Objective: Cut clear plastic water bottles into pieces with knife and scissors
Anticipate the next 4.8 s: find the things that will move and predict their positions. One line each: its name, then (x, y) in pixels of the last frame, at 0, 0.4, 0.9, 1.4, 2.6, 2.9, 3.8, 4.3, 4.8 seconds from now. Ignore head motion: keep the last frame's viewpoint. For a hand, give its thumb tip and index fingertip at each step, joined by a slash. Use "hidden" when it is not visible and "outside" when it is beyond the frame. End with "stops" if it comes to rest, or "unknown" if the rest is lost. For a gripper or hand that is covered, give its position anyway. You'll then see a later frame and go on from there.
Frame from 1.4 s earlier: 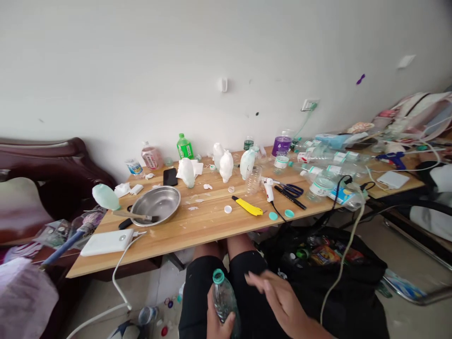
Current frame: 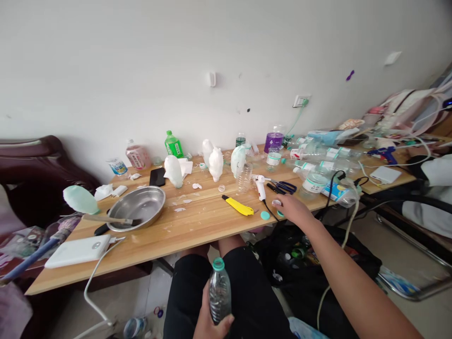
clear plastic bottle with teal neck ring: (220, 294) (189, 247) (195, 228) (188, 228) (188, 232) stops
yellow utility knife: (238, 205) (238, 205) (233, 202) (229, 232) (228, 236) (223, 243) (221, 243) (217, 243) (216, 246)
left hand: (228, 312)/(214, 279) (190, 263)/(180, 246) (188, 240)/(194, 218) (198, 231)/(190, 211) (202, 235)/(191, 219) (202, 232)/(192, 220) (204, 234)/(198, 218) (205, 236)/(200, 211) (206, 231)/(197, 216)
right hand: (275, 202)/(277, 203) (263, 210)/(254, 197) (237, 207)/(236, 199) (231, 245)/(229, 224) (228, 248)/(226, 228) (227, 256)/(222, 233) (221, 258)/(214, 233) stops

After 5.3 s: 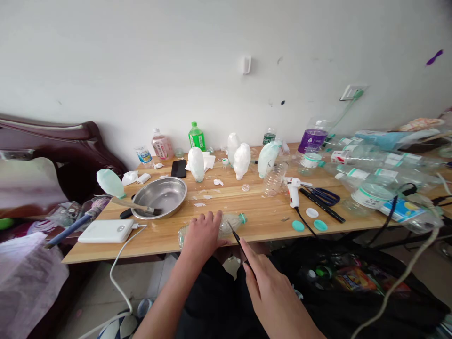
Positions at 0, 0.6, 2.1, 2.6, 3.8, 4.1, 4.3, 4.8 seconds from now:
left hand: (225, 243)/(218, 215) (225, 238)/(219, 217) (230, 243)/(218, 217) (229, 245)/(221, 218) (228, 230)/(215, 220) (225, 225)/(216, 215) (226, 224)/(221, 211) (227, 217)/(219, 214)
right hand: (251, 267)/(241, 240) (245, 272)/(240, 242) (250, 276)/(234, 243) (250, 273)/(237, 245) (245, 276)/(238, 246) (243, 273)/(233, 244) (246, 274)/(236, 245) (246, 269)/(236, 241)

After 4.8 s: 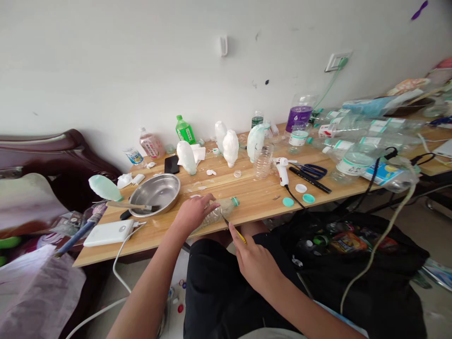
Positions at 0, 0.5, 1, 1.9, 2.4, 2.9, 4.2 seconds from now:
clear plastic bottle with teal neck ring: (210, 213) (208, 215) (212, 217) (210, 211) (210, 210) (210, 211) (219, 204)
left hand: (219, 204)/(213, 202) (221, 213)/(214, 196) (221, 209)/(221, 203) (223, 205)/(222, 195) (225, 203)/(221, 197) (223, 196)/(221, 198) (231, 199)/(238, 193)

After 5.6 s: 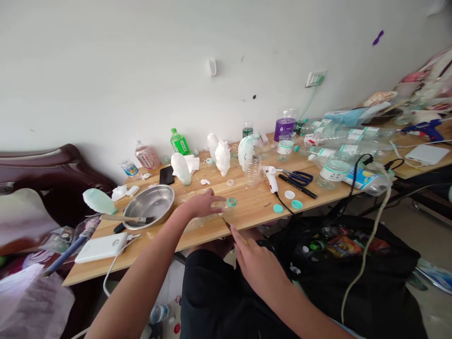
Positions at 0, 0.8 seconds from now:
clear plastic bottle with teal neck ring: (207, 209) (203, 251)
yellow utility knife: (239, 237) (242, 206)
left hand: (225, 209)/(225, 199) (178, 212)/(192, 204)
right hand: (241, 246)/(233, 226) (241, 208)/(239, 199)

